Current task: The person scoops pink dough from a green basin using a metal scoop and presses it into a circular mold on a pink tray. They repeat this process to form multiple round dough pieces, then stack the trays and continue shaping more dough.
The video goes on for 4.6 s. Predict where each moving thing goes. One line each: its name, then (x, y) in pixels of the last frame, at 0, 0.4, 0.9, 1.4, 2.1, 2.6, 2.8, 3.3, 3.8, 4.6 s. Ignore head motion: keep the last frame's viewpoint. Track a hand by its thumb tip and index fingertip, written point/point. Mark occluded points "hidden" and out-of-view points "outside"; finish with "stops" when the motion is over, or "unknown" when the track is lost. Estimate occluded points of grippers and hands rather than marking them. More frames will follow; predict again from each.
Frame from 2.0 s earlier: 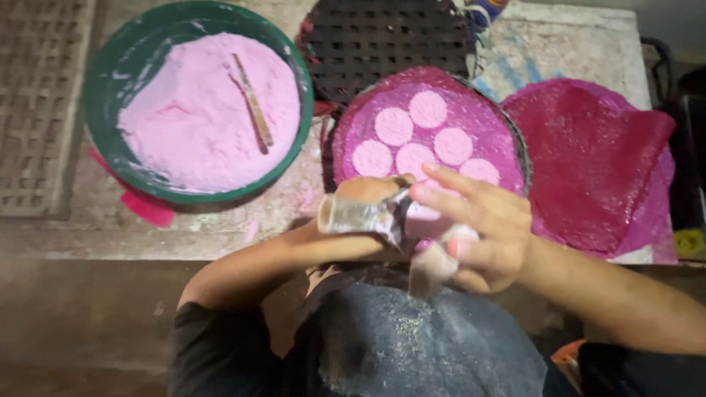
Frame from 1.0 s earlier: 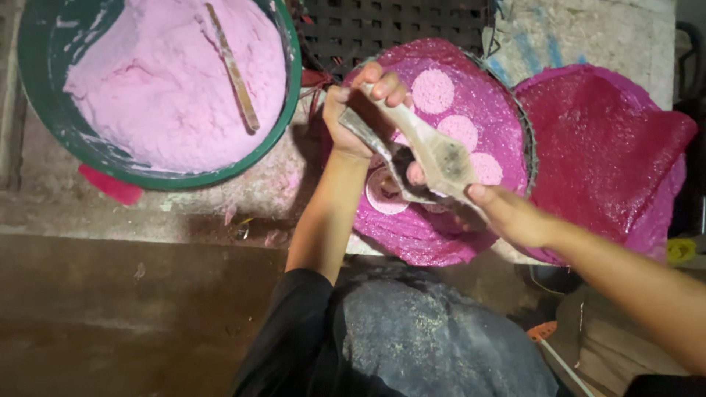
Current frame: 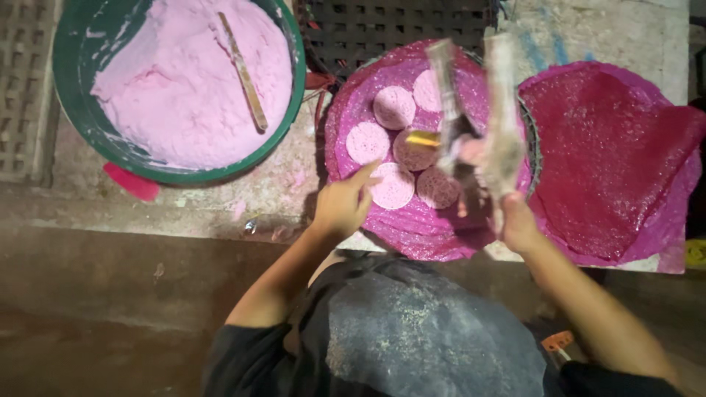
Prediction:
wooden-handled dough press with brass tube: (480, 143) (622, 166) (601, 186) stops
white ring mold: (390, 185) (392, 187) (341, 186) (312, 214) stops
magenta mesh liner with eight dough rounds: (419, 152) (419, 152) (419, 152) (419, 152) (426, 162) (439, 174) (434, 177) (440, 178) (439, 176) (281, 15)
round tray covered with red mesh liners: (428, 152) (428, 152) (428, 152) (428, 152) (430, 164) (442, 178) (438, 180) (442, 179) (442, 179) (299, 25)
dark woven bamboo tray with red string: (395, 24) (395, 24) (395, 24) (395, 24) (395, 24) (394, 3) (389, 7) (391, 5) (392, 13) hidden
left hand: (369, 191)/(371, 159) (397, 220)/(390, 153) (362, 218)/(324, 159) (327, 211)/(308, 182) (335, 158)/(331, 138) (346, 100)/(341, 84) (342, 79)/(331, 77) (333, 53)/(304, 44) (347, 70)/(368, 75) (112, 83)/(133, 51)
right hand: (512, 190)/(468, 186) (586, 206)/(612, 204) (573, 214)/(631, 219) (516, 194)/(537, 179) (510, 212)/(524, 194) (520, 226)/(538, 212) (516, 233)/(540, 220) (510, 233)/(531, 221) (517, 236)/(516, 220) (478, 129)/(470, 118)

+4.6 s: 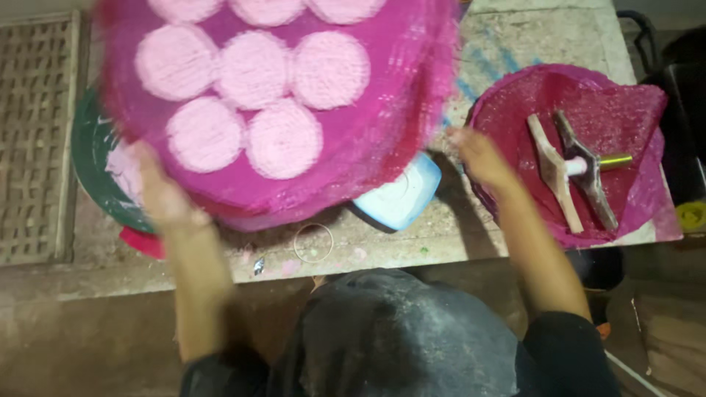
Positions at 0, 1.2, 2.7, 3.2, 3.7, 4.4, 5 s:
magenta mesh liner with eight dough rounds: (265, 72) (69, 250) outside (246, 223) (225, 228) (176, 218) (164, 211)
round tray covered with red mesh liners: (281, 77) (86, 243) outside (252, 223) (228, 230) (184, 217) (170, 213)
dark woven bamboo tray with red string: hidden (385, 45) hidden (574, 178) (487, 107) (351, 92) (242, 107)
left hand: (135, 147)/(149, 120) outside outside (112, 274)/(127, 252) (91, 267)/(103, 249) (16, 269)/(17, 249) outside
right hand: (451, 136)/(443, 128) (437, 110)/(458, 90) unknown

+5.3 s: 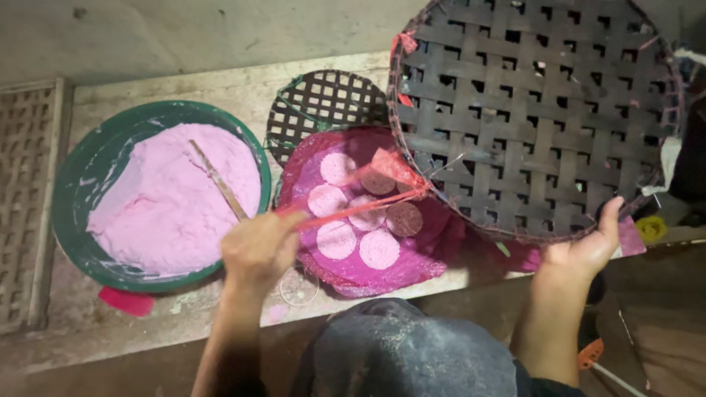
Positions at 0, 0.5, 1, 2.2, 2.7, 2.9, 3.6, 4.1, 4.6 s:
wooden-handled dough press with brass tube: (544, 211) (544, 211) (544, 211) (544, 211) (544, 211) (544, 211) (576, 187) (514, 110) (239, 296)
dark woven bamboo tray with red string: (535, 110) (598, 114) outside (516, 86) (512, 99) stops
stack of red and magenta mesh sheets: (539, 197) (539, 197) (539, 197) (539, 197) (539, 197) (539, 197) (611, 210) outside hidden
blue bottle with pink top: (425, 53) (425, 53) (425, 53) (410, 55) (418, 56) stops
left hand: (290, 229)/(300, 220) (331, 202)/(320, 148) (481, 75)/(449, 42) (451, 58)/(424, 38) (516, 147)/(524, 121) (570, 207)/(616, 191) (622, 207)/(657, 178) (573, 130)/(525, 70) (261, 353)/(156, 381)
right hand: (620, 202)/(603, 176) outside/(701, 163) outside (595, 83)/(579, 88) (612, 202)/(632, 194) (601, 213)/(604, 207) (675, 212)/(671, 190) outside unknown

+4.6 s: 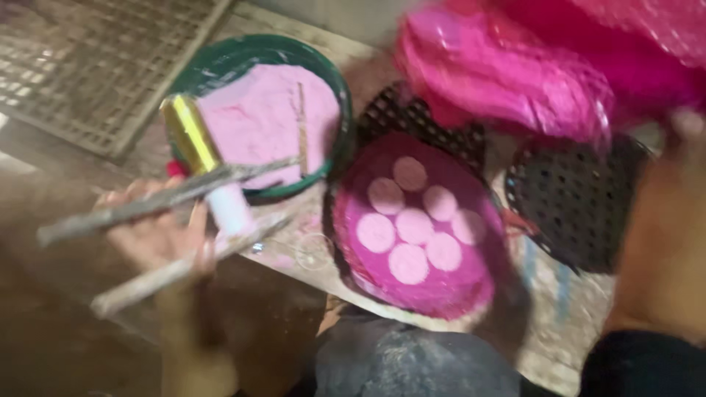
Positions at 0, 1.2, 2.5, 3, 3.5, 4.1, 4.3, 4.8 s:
wooden-handled dough press with brass tube: (221, 198) (173, 218) (543, 255) (512, 218) (440, 98) (451, 100) stops
magenta mesh liner with eight dough rounds: (415, 225) (415, 225) (415, 225) (390, 226) (371, 236) (351, 222) (356, 219) (385, 222)
round tray covered with red mesh liners: (413, 227) (413, 227) (413, 227) (397, 224) (377, 234) (373, 222) (379, 220) (405, 222)
dark woven bamboo tray with red string: (579, 202) (579, 202) (579, 202) (579, 202) (579, 202) (572, 192) (575, 190) (601, 268)
stack of red and magenta mesh sheets: hidden (286, 24) (310, 34) stops
left hand: (192, 230)/(112, 199) (94, 210)/(73, 206) (399, 221)/(422, 187) (316, 226)/(323, 219) (304, 240)/(309, 225) (292, 230)/(300, 219) (298, 225)/(304, 212) (323, 231)/(326, 213)

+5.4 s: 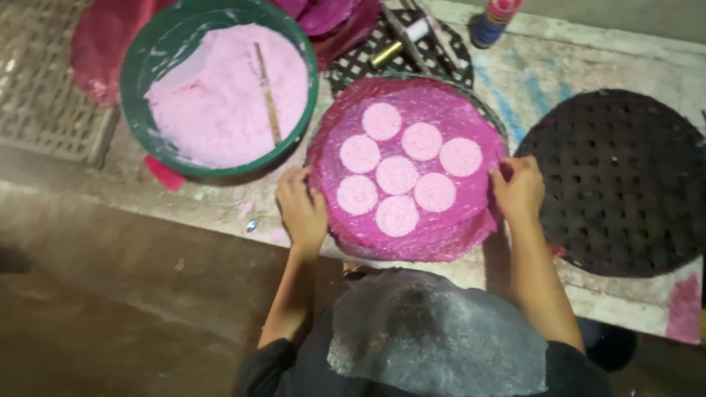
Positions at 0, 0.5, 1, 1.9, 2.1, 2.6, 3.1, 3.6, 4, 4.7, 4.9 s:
wooden-handled dough press with brass tube: (416, 31) (416, 31) (416, 31) (416, 31) (416, 31) (415, 24) outside (463, 28) (559, 127) (512, 135) (535, 138)
white ring mold: hidden hidden hidden hidden (312, 217) (297, 211) (272, 199) (296, 141) stops
magenta mesh liner with eight dough rounds: (399, 174) (400, 173) (568, 164) (617, 179) stops
round tray covered with red mesh liners: (404, 170) (404, 170) (404, 170) (415, 165) (421, 160) (401, 156) (401, 156) (401, 156) (425, 153) (410, 161) (401, 151)
left hand: (316, 190)/(307, 173) (337, 150)/(329, 152) (514, 110)/(506, 108) (328, 205)/(292, 200) (364, 215)/(343, 195) (300, 215)/(289, 215) (294, 205)/(288, 206) (359, 160)/(329, 142) (361, 195)/(362, 176) (347, 193)/(340, 176) (351, 179)/(336, 163)
right hand: (493, 169)/(503, 162) (495, 148)/(498, 148) outside (478, 220)/(490, 202) (493, 206)/(507, 187) (437, 50)/(451, 33) (440, 18)/(448, 10) (482, 93)/(485, 64) (545, 205)/(560, 179) (522, 215)/(507, 172) (525, 228)/(518, 175)

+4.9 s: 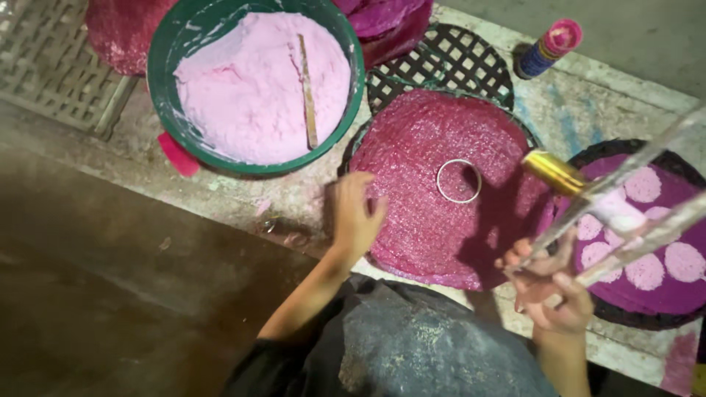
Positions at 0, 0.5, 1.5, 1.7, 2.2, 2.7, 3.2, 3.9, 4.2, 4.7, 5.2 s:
wooden-handled dough press with brass tube: (607, 204) (618, 219) (439, 218) (441, 198) (413, 192) (407, 177) (416, 178) (469, 173) (558, 214) (572, 228) (568, 231)
white ring mold: (459, 181) (420, 165) (395, 210) (395, 210) (395, 210) (395, 210) (395, 210) (401, 210) stops
left hand: (381, 199)/(369, 180) (412, 170)/(408, 163) (352, 149)/(402, 127) (360, 141)/(378, 134) (328, 138)/(343, 144) (338, 117)/(349, 124) (348, 123)/(361, 130) (397, 186)/(405, 166) (421, 221)/(417, 203) (404, 197)/(405, 197) (401, 239)/(396, 174)
right hand: (565, 284)/(563, 227) (578, 296)/(572, 259) (502, 240)/(465, 255) (495, 208)/(479, 245) (449, 203)/(456, 247) (444, 198)/(444, 203) (454, 195)/(457, 216) (501, 226)/(472, 219) (566, 275)/(538, 233) (587, 293)/(543, 246) (586, 290)/(543, 245)

